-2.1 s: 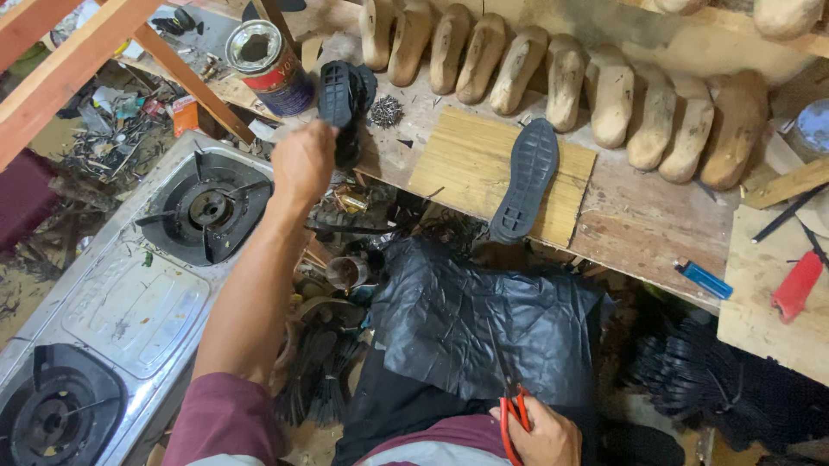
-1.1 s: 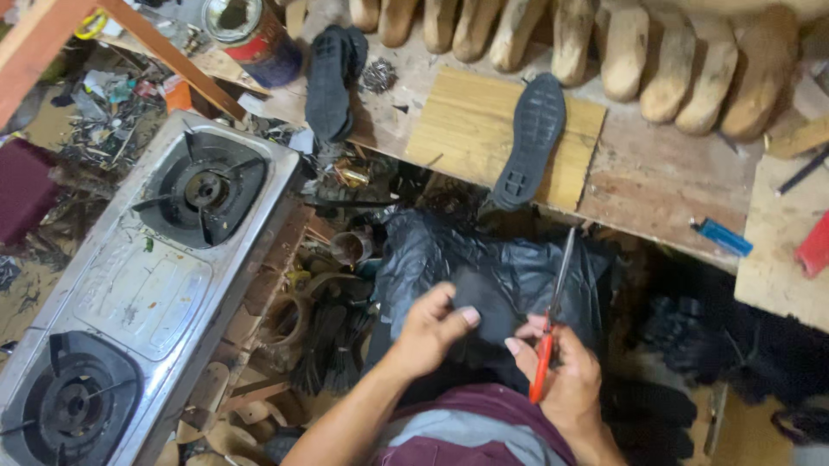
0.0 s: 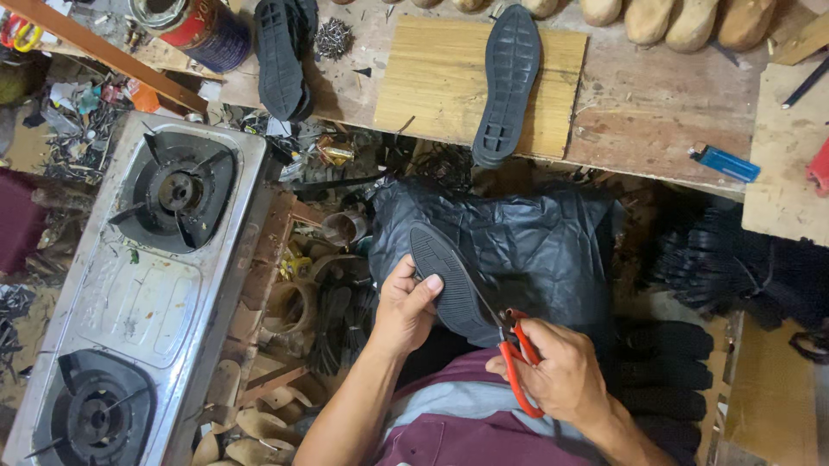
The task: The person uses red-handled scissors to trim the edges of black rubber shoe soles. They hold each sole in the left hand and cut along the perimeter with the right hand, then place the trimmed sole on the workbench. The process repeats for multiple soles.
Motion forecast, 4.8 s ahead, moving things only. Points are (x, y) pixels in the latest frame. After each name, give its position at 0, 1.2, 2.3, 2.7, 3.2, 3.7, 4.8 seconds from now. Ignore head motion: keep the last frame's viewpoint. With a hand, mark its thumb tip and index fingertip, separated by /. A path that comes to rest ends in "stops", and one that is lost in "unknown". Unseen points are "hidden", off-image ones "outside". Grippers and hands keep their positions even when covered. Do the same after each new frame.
red-handled scissors: (505, 330) (506, 325) (528, 328) (508, 327) (524, 345) (524, 342) (531, 350)
black rubber shoe sole: (453, 285) (456, 289) (443, 292) (450, 306) (439, 307) (427, 305) (423, 312)
left hand: (436, 281)/(438, 257) (444, 291)/(448, 266) (428, 291)/(438, 270) (435, 302)/(446, 284) (421, 305)/(434, 289) (411, 303)/(425, 288) (409, 310)/(425, 294)
right hand: (490, 359)/(512, 342) (485, 365)/(512, 328) (504, 365)/(533, 342) (488, 373)/(517, 320) (510, 400)/(538, 356) (518, 393)/(547, 351) (535, 389)/(549, 365)

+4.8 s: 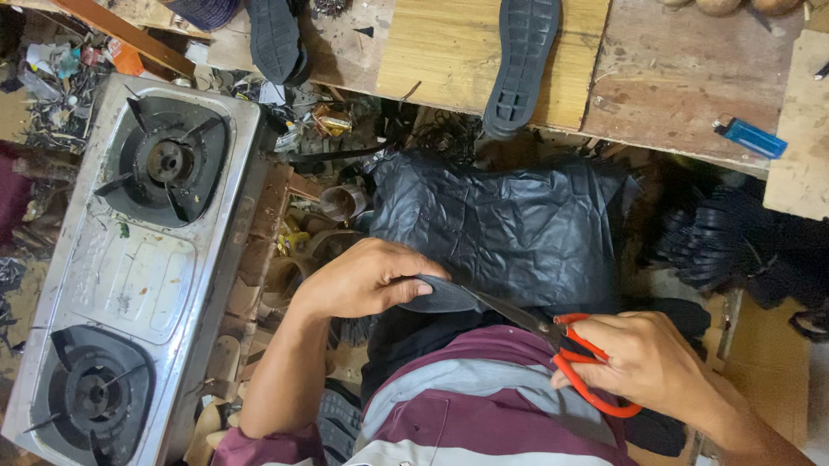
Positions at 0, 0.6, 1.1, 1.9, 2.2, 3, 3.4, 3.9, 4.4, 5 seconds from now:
red-handled scissors: (553, 337) (549, 333) (540, 256) (516, 316) (520, 323) (528, 317) (517, 321) (517, 318) (525, 309) (508, 318)
black rubber shoe sole: (442, 296) (445, 304) (463, 274) (411, 244) (413, 247) (416, 240) (415, 241) (416, 242) (443, 249) (454, 273)
left hand: (428, 294)/(444, 278) (434, 303)/(451, 286) (473, 350)/(485, 338) (414, 254)/(407, 224) (418, 263)/(410, 226) (418, 256)/(410, 221) (418, 251)/(408, 221) (424, 256)/(416, 219) (440, 251)/(432, 212) (454, 269)/(449, 233)
right hand: (558, 376)/(572, 352) (554, 372)/(576, 347) (514, 297)/(525, 276) (500, 353)/(525, 320) (510, 355)/(529, 337) (513, 353)/(534, 327) (501, 362)/(528, 324) (507, 356)/(528, 326) (502, 333)/(515, 322) (495, 350)/(511, 333)

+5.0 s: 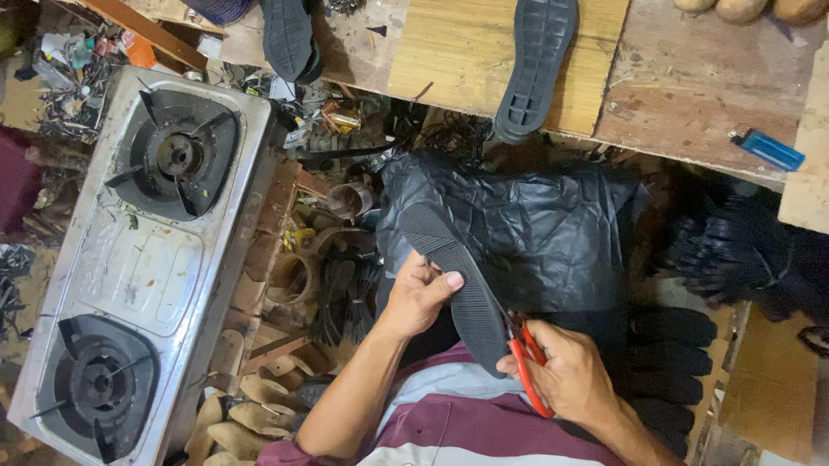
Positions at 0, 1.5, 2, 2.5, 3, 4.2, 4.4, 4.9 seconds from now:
red-handled scissors: (513, 330) (528, 306) (523, 320) (553, 358) (540, 344) (518, 302) (519, 303) (510, 314)
black rubber shoe sole: (459, 282) (461, 264) (466, 289) (456, 308) (473, 315) (439, 302) (440, 300) (438, 271)
left hand: (459, 278)/(455, 240) (431, 249)/(446, 231) (451, 278)/(466, 258) (439, 311)/(457, 286) (457, 318)/(476, 294) (397, 257)/(471, 262) (403, 259)/(471, 273) (388, 241)/(428, 224)
right hand: (499, 364)/(516, 346) (504, 344)/(536, 304) (497, 368)/(534, 327) (543, 410)/(578, 380) (522, 406)/(547, 345) (500, 342)/(537, 310) (505, 338)/(541, 313) (490, 356)/(523, 321)

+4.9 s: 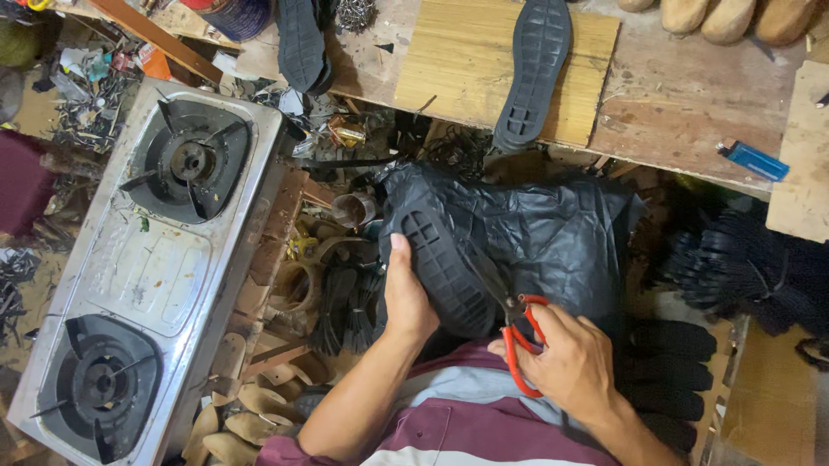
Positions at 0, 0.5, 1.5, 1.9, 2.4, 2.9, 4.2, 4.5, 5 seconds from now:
red-handled scissors: (512, 308) (506, 307) (515, 316) (502, 316) (552, 306) (551, 307) (546, 287) (540, 289) (544, 283)
black rubber shoe sole: (443, 268) (453, 274) (461, 278) (463, 275) (459, 256) (529, 58) (539, 60) stops
black rubber shoe sole: (299, 30) (299, 30) (299, 30) (299, 30) (299, 30) (299, 30) (302, 2) (303, 2) (414, 182)
left hand: (396, 238)/(434, 223) (409, 248)/(448, 236) (430, 268)/(443, 221) (454, 289)/(454, 237) (464, 268)/(446, 205) (571, 94)/(522, 77) outside (348, 34)/outside (349, 143)/(349, 131)
right hand: (493, 349)/(524, 315) (486, 341)/(523, 307) (498, 343)/(523, 310) (480, 362)/(515, 327) (532, 321)/(541, 302) (515, 302)/(539, 298) (518, 294)/(535, 288) (512, 297)/(532, 289) (512, 299)/(536, 288)

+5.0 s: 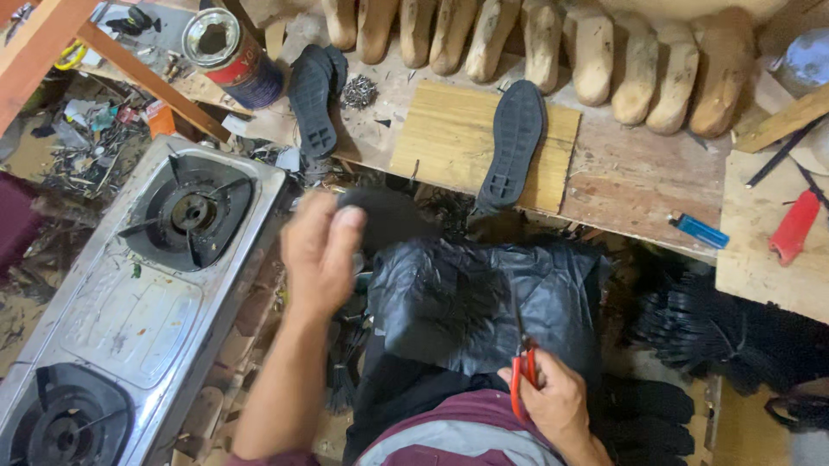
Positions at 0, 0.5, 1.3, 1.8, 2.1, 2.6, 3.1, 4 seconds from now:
red-handled scissors: (523, 344) (533, 351) (498, 383) (506, 380) (507, 379) (507, 376) (514, 366) (516, 369)
black rubber shoe sole: (404, 246) (469, 330) (443, 308) (463, 327) (463, 326) (461, 323) (471, 337) (465, 333)
left hand: (353, 215)/(353, 205) (450, 289)/(461, 295) (437, 303)/(433, 275) (455, 324)/(456, 294) (455, 324)/(457, 294) (452, 322)/(454, 293) (460, 337)/(467, 301) (454, 329)/(464, 300)
right hand: (494, 359)/(516, 349) (489, 383)/(515, 338) (485, 429)/(499, 397) (490, 423)/(509, 406) (490, 422)/(503, 403) (493, 413)/(508, 391) (492, 404)/(521, 380) (498, 407)/(520, 385)

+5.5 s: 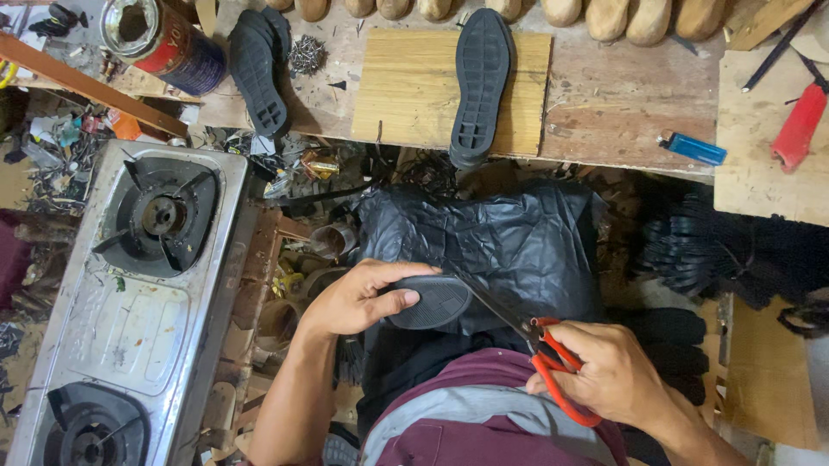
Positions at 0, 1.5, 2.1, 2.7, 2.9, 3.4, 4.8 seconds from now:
red-handled scissors: (534, 337) (512, 315) (512, 338) (501, 330) (507, 336) (496, 332) (499, 322)
black rubber shoe sole: (430, 302) (389, 249) (401, 258) (411, 268) (405, 264) (405, 269) (413, 273)
left hand: (415, 297)/(436, 274) (406, 273)/(392, 235) (410, 280)/(392, 242) (417, 292)/(408, 256) (410, 295)/(401, 253) (414, 283)/(402, 246) (392, 262)/(401, 234)
right hand: (525, 388)/(543, 348) (496, 350)/(505, 325) (500, 376)/(522, 341) (487, 371)/(514, 337) (496, 372)/(519, 351) (485, 373)/(507, 330) (484, 361)/(503, 328)

